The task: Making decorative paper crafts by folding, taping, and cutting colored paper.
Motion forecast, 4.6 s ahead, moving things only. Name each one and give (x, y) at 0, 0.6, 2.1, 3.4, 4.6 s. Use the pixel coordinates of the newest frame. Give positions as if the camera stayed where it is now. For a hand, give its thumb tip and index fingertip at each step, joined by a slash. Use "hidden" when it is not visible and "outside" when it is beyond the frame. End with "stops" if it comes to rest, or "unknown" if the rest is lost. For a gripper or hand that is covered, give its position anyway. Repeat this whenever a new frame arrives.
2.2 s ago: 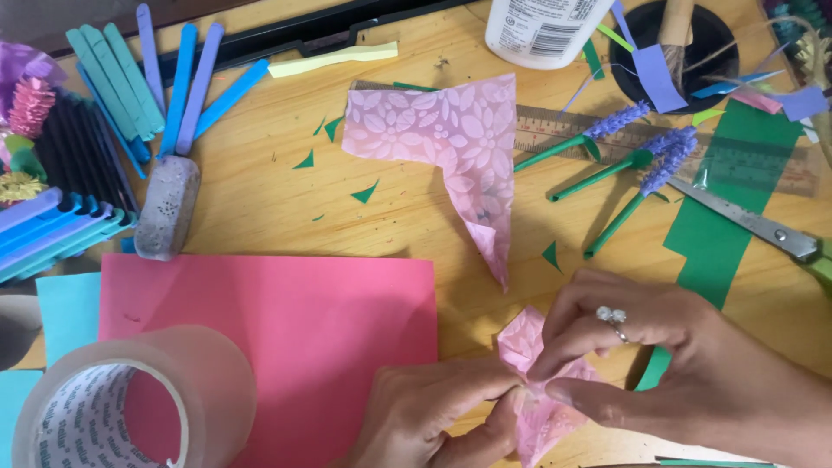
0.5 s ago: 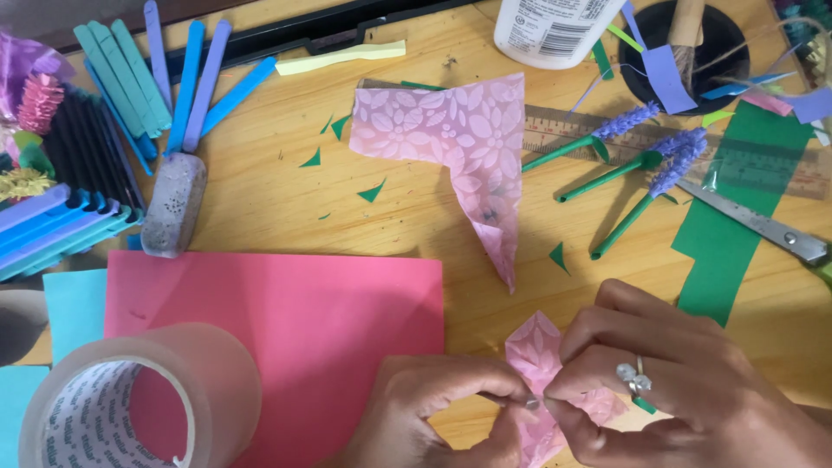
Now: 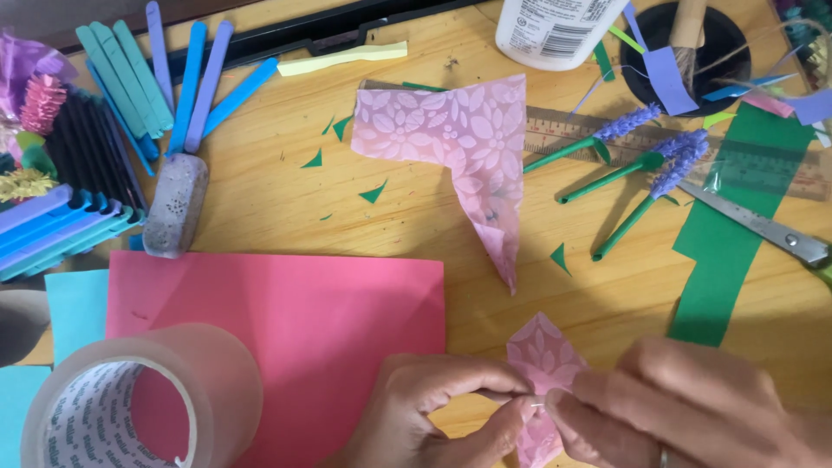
small pink floral paper square: (546, 387) (543, 384) (547, 320) (444, 168) (468, 210)
left hand: (526, 406)/(527, 395) (518, 395)/(521, 394) (512, 370)/(475, 289) (395, 211)/(402, 205) (470, 266)/(478, 203)
right hand: (574, 423)/(563, 393) (651, 386)/(576, 383) (624, 322)/(603, 317) (488, 137)/(478, 141) (468, 188)/(458, 164)

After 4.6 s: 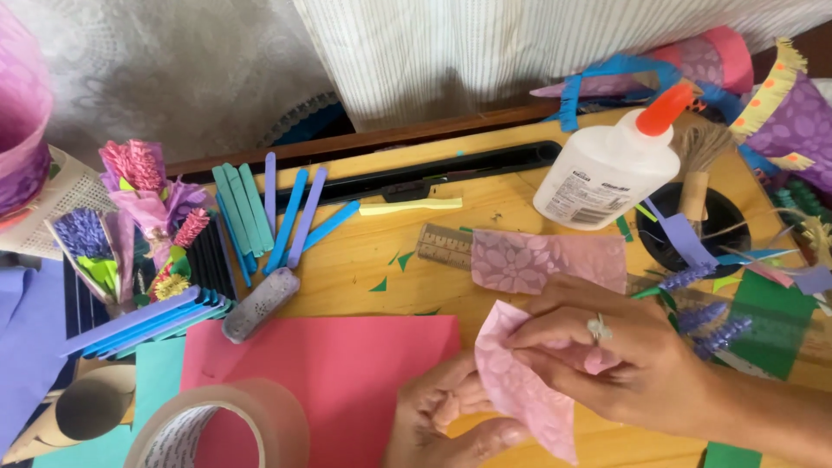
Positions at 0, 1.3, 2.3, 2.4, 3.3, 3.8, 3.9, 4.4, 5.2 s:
small pink floral paper square: (523, 377) (527, 366) (524, 355) (524, 355) (518, 350) (524, 347) (523, 344) (517, 343) (524, 346)
left hand: (524, 428)/(527, 362) (512, 389)/(522, 366) (518, 391)/(531, 371) (521, 394)/(533, 374) (505, 387)/(517, 380) (501, 401)/(508, 361) (498, 400)/(504, 361) (495, 376)/(507, 355) (510, 383)/(524, 387)
right hand: (524, 362)/(517, 343) (539, 343)/(527, 331) (518, 357)/(509, 348) (521, 356)/(509, 345) (510, 377)/(499, 374) (511, 389)/(518, 384) (508, 385)/(520, 372) (553, 343)/(530, 309) (507, 363)/(506, 326)

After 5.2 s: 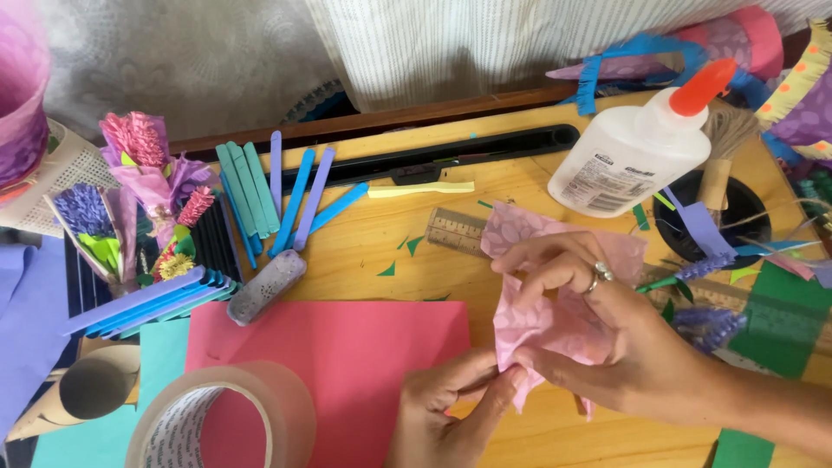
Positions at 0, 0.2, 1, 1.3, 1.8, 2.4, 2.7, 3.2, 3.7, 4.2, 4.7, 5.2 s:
small pink floral paper square: (539, 335) (540, 337) (529, 354) (546, 388) (533, 399) (525, 399) (524, 399) (531, 396) (529, 391) (515, 389) (521, 390) (528, 388)
L-shaped pink floral paper sheet: (582, 244) (582, 244) (582, 244) (582, 244) (584, 265) (607, 275) stops
left hand: (524, 372)/(538, 377) (529, 379)/(528, 393) (503, 376)/(521, 353) (513, 391)/(494, 413) (509, 402)/(516, 387) (495, 389)/(496, 389) (477, 389)/(493, 384) (520, 431)/(509, 386) (524, 434)/(501, 368) (536, 434)/(504, 370) (525, 431)/(495, 369) (527, 429)/(487, 367)
right hand: (521, 351)/(523, 314) (520, 355)/(518, 320) (599, 331)/(549, 372) (592, 395)/(560, 364) (595, 405)/(539, 405) (557, 440)/(538, 412) (560, 438)/(562, 422) (574, 435)/(550, 404) (585, 422)/(563, 409) (527, 387)/(509, 375) (560, 402)/(538, 398) (616, 377)/(564, 404)

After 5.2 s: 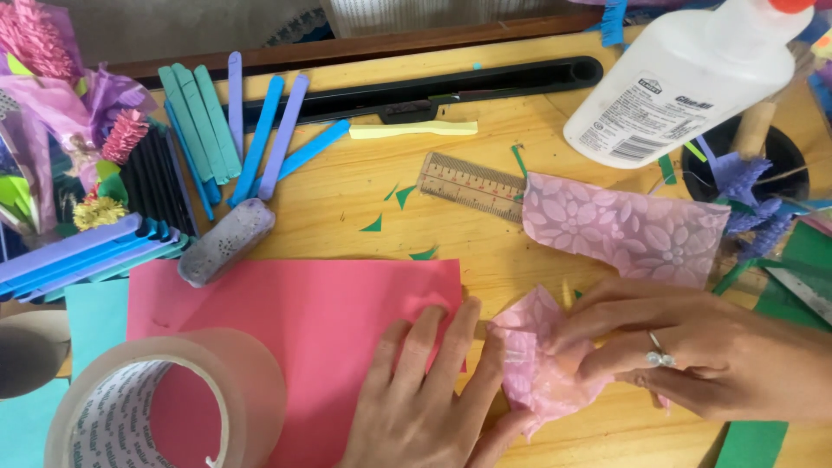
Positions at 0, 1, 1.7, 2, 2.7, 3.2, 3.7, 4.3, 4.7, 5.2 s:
small pink floral paper square: (539, 360) (530, 352) (520, 345) (518, 356) (517, 363) (517, 365) (523, 371) (546, 411) (547, 385) (555, 379)
left hand: (538, 407)/(492, 336) (535, 399)/(493, 334) (521, 385)/(493, 335) (532, 398)/(493, 335) (533, 405)/(494, 329) (534, 392)/(499, 354) (532, 397)/(504, 364) (537, 447)/(555, 441) (543, 442)/(549, 443) (524, 424)/(529, 440)
right hand: (641, 349)/(583, 380) (570, 433)/(535, 387) (532, 387)/(511, 365) (548, 366)/(514, 338) (521, 351)/(503, 319) (508, 346)/(493, 330) (516, 372)/(494, 330) (570, 427)/(556, 391) (579, 412)/(559, 380) (566, 392)/(566, 352)

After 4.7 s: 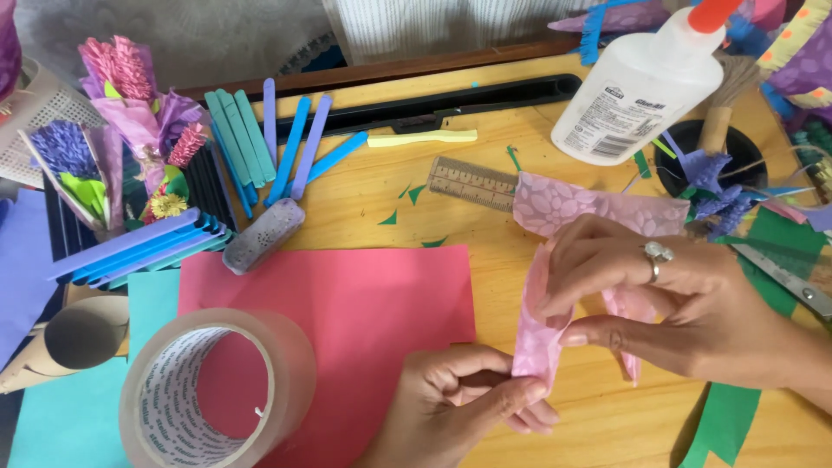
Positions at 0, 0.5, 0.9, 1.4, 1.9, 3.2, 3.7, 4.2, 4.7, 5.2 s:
small pink floral paper square: (539, 331) (546, 329) (550, 336) (551, 340) (527, 374) (551, 343) (505, 341) (543, 343) (541, 343) (495, 323)
L-shaped pink floral paper sheet: (614, 214) (614, 214) (614, 214) (654, 204) (654, 247) (631, 220) stops
left hand: (539, 385)/(545, 391) (523, 370)/(528, 389) (524, 382)/(516, 393) (528, 388)/(529, 410) (529, 410)/(514, 439) (549, 402)/(542, 375) (537, 383)/(540, 370) (540, 391)/(533, 356) (545, 398)/(546, 411) (511, 364)/(524, 352)
right hand: (563, 341)/(545, 313) (554, 334)/(551, 298) (574, 312)/(564, 307) (574, 328)/(576, 317) (561, 415)/(565, 390) (613, 424)/(571, 389) outside/(623, 353) (543, 387)/(568, 370) (535, 349)/(543, 347) (548, 390)/(543, 372)

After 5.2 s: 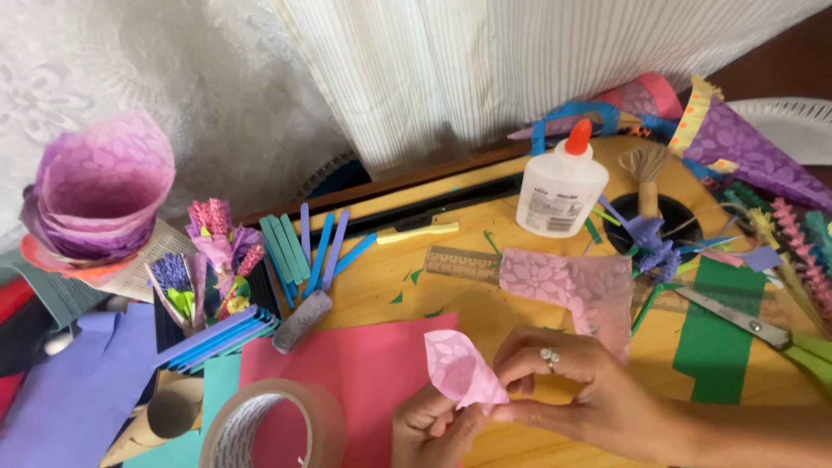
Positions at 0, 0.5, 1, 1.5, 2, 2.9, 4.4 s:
small pink floral paper square: (463, 372) (449, 385) (462, 395) (454, 382) (462, 380) (455, 388) (467, 386)
left hand: (486, 406)/(498, 397) (484, 401)/(484, 401) (494, 405)/(490, 429) (491, 404)/(473, 434) (470, 384)/(476, 381) (439, 384)/(467, 371) (462, 388)/(457, 372)
right hand: (493, 413)/(488, 400) (497, 389)/(497, 369) (504, 389)/(504, 379) (491, 384)/(493, 381) (502, 369)/(488, 368) (518, 391)/(481, 372) (537, 339)/(484, 340)

